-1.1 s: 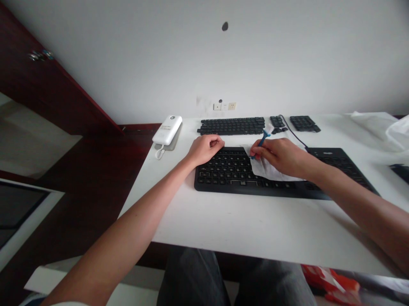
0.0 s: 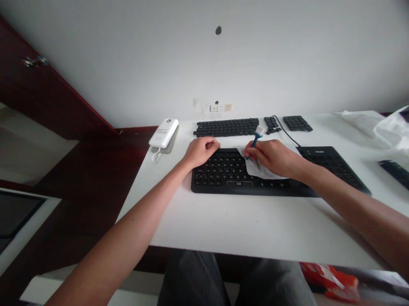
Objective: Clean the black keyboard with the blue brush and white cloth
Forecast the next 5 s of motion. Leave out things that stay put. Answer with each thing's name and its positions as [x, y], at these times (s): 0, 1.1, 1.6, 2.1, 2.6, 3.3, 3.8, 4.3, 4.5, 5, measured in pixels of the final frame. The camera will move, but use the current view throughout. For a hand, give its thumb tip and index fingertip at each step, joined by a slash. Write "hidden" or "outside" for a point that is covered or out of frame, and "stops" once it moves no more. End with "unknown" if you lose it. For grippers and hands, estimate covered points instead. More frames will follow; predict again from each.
blue brush: [254, 143] [260, 146] [260, 145] [262, 145] [257, 148] [255, 146] [256, 145] [255, 146] [256, 145] [284, 132]
white cloth: [263, 167] [264, 168] [264, 167] [265, 168] [262, 168] [258, 168] [257, 167] [258, 168] [257, 167] [288, 164]
right hand: [247, 150]/[246, 158] [249, 151]/[250, 160] [249, 152]/[253, 163] [247, 152]/[253, 163] [244, 155]/[250, 162] [243, 152]/[250, 162] [243, 150]/[251, 162] [242, 152]/[251, 162] [243, 152]/[250, 162] [271, 138]/[269, 151]

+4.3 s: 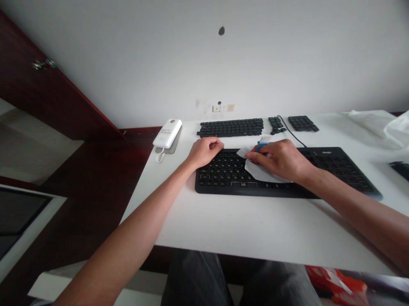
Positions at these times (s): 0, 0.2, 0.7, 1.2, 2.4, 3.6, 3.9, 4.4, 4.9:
blue brush: [259, 147] [260, 146] [289, 133] [293, 136] [296, 146] [284, 150] [285, 153] stops
white cloth: [263, 169] [262, 168] [294, 164] [289, 163] [316, 174] [308, 176] stops
right hand: [246, 153]/[255, 163] [247, 153]/[254, 162] [276, 138]/[274, 152] [279, 148]/[270, 149] [292, 158]/[289, 168] [280, 163]/[276, 170] [280, 169]/[275, 175] [280, 168]/[272, 171] [280, 167]/[270, 170]

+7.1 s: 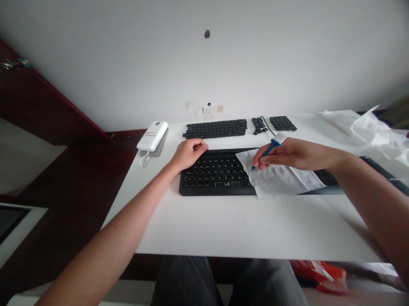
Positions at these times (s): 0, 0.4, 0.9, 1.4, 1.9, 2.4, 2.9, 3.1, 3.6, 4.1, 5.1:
blue brush: [268, 150] [261, 154] [257, 156] [256, 152] [262, 156] [268, 153] [265, 155] [260, 153] [262, 154] [262, 152] [257, 152]
right hand: [261, 164]/[256, 171] [256, 168]/[252, 174] [252, 168]/[248, 175] [248, 163]/[246, 168] [255, 168]/[256, 176] [259, 165]/[253, 170] [260, 166]/[250, 170] [257, 165]/[250, 172] [257, 167]/[248, 171] [256, 165]/[249, 169] [249, 166]/[246, 168]

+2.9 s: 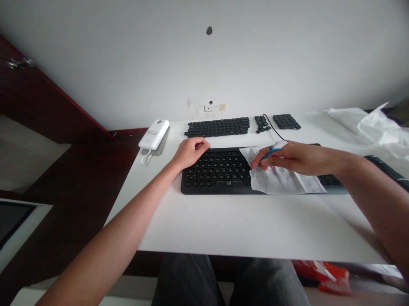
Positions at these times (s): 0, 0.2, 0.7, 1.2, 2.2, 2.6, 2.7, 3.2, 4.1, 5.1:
blue brush: [268, 154] [263, 152] [265, 153] [265, 150] [260, 150] [259, 149] [257, 149] [257, 150] [269, 143] [262, 149]
right hand: [263, 165]/[253, 169] [261, 164]/[252, 171] [260, 166]/[251, 170] [260, 163]/[252, 168] [252, 165]/[249, 167] [250, 163]/[250, 168] [249, 163]/[250, 168] [250, 162]/[250, 167] [265, 154]/[264, 163] [254, 159]/[249, 164]

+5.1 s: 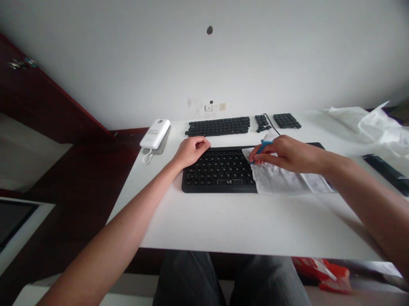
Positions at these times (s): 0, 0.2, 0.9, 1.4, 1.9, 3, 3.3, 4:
blue brush: [261, 148] [260, 147] [261, 146] [261, 141] [260, 143] [261, 142] [263, 134] [257, 140]
white cloth: [286, 174] [285, 174] [285, 173] [285, 171] [284, 172] [284, 172] [280, 170] [277, 170]
right hand: [254, 158]/[249, 163] [254, 157]/[249, 162] [255, 158]/[249, 161] [253, 150]/[249, 155] [252, 152]/[247, 156] [254, 151]/[248, 156] [252, 142]/[249, 147] [251, 145]/[246, 151]

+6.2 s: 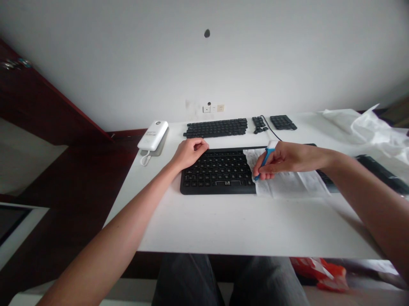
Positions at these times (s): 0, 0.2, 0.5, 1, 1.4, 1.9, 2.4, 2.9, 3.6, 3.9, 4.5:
blue brush: [265, 159] [265, 159] [266, 158] [258, 162] [274, 178] [271, 173] [298, 156] [300, 156] [280, 170] [281, 172] [283, 174]
white cloth: [286, 176] [285, 176] [285, 177] [284, 178] [281, 171] [278, 169] [279, 176] [283, 176] [280, 169] stops
right hand: [260, 172]/[256, 178] [260, 173]/[255, 178] [260, 172]/[254, 177] [254, 176]/[252, 180] [261, 186]/[255, 189] [261, 181]/[256, 185] [282, 161]/[277, 165] [283, 160]/[279, 163] [270, 177]/[265, 181] stops

